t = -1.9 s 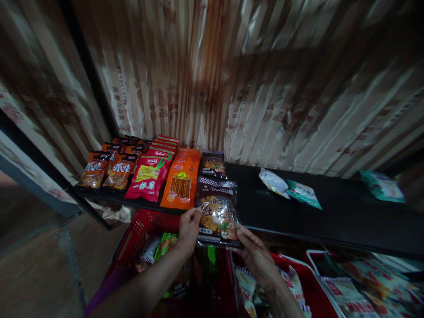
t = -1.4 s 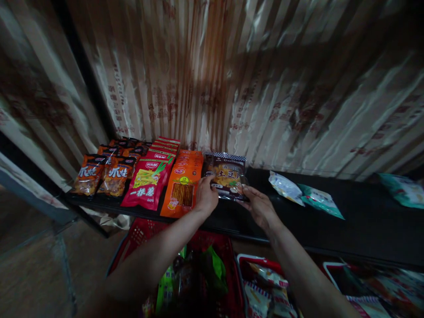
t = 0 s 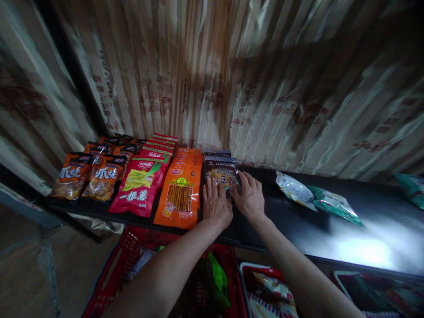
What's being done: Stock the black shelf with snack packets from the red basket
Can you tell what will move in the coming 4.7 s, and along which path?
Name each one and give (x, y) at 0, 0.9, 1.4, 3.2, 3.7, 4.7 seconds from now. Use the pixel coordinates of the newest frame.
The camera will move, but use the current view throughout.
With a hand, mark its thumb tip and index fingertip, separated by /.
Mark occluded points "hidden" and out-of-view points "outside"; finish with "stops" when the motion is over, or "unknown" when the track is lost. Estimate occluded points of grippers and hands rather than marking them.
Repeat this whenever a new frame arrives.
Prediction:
brown potato slice packet with checkered edge: hidden hidden hidden hidden (183, 295) (191, 315)
right hand: (234, 185)/(237, 172) (210, 169)/(212, 163) (217, 168)/(218, 162) outside/(179, 312) (202, 286)/(198, 272) (215, 285)/(210, 291)

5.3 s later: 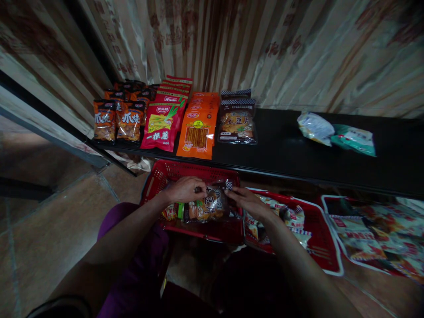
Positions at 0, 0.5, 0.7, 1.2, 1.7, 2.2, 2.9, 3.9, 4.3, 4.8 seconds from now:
brown potato slice packet with checkered edge: (211, 202) (219, 196) (221, 196) (221, 205) (220, 215) (210, 196) (219, 194) (220, 191) (219, 187) (226, 184)
left hand: (204, 194)/(205, 197) (203, 189)/(203, 191) (204, 189)/(203, 191) (207, 189)/(208, 183) (214, 188)/(211, 198) (201, 173)/(196, 183) (205, 177)/(200, 186) (203, 168)/(198, 180) (201, 166)/(198, 177) (211, 176)/(211, 182)
right hand: (224, 191)/(220, 193) (235, 183)/(232, 186) (235, 181)/(235, 184) (236, 184)/(235, 186) (227, 182)/(224, 186) (243, 171)/(229, 169) (235, 165)/(234, 167) (236, 165)/(233, 169) (237, 168)/(238, 168) (242, 162)/(243, 165)

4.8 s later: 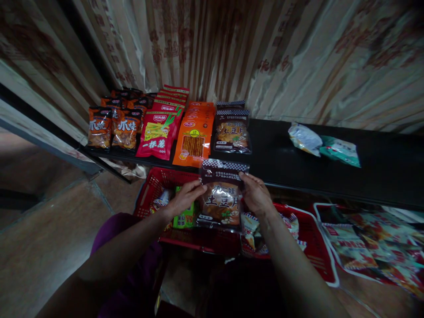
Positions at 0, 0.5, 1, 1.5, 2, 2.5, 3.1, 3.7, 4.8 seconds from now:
brown potato slice packet with checkered edge: (222, 194) (230, 190) (228, 190) (224, 184) (218, 178) (257, 233) (239, 276) outside (236, 305)
left hand: (207, 186)/(207, 192) (213, 198)/(212, 202) (209, 194)/(208, 202) (203, 188)/(203, 196) (197, 186)/(199, 194) (201, 225)/(208, 229) (185, 285)/(197, 267) outside/(182, 282) (174, 311)/(177, 272)
right hand: (238, 173)/(238, 175) (245, 170)/(246, 172) (244, 170)/(246, 172) (241, 170)/(238, 171) (242, 196)/(237, 184) outside/(317, 298) outside unknown

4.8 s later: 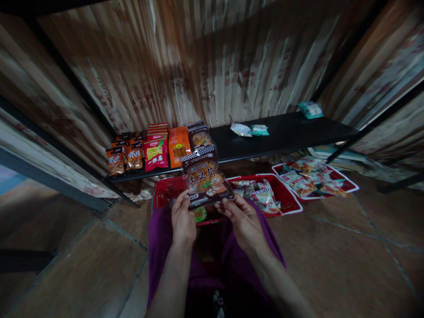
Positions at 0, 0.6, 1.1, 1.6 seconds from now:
brown potato slice packet with checkered edge: (206, 178) (208, 182) (209, 185) (210, 186)
right hand: (223, 199)/(225, 200) (228, 188)/(227, 183) (227, 185)/(225, 184) (229, 185)/(225, 185)

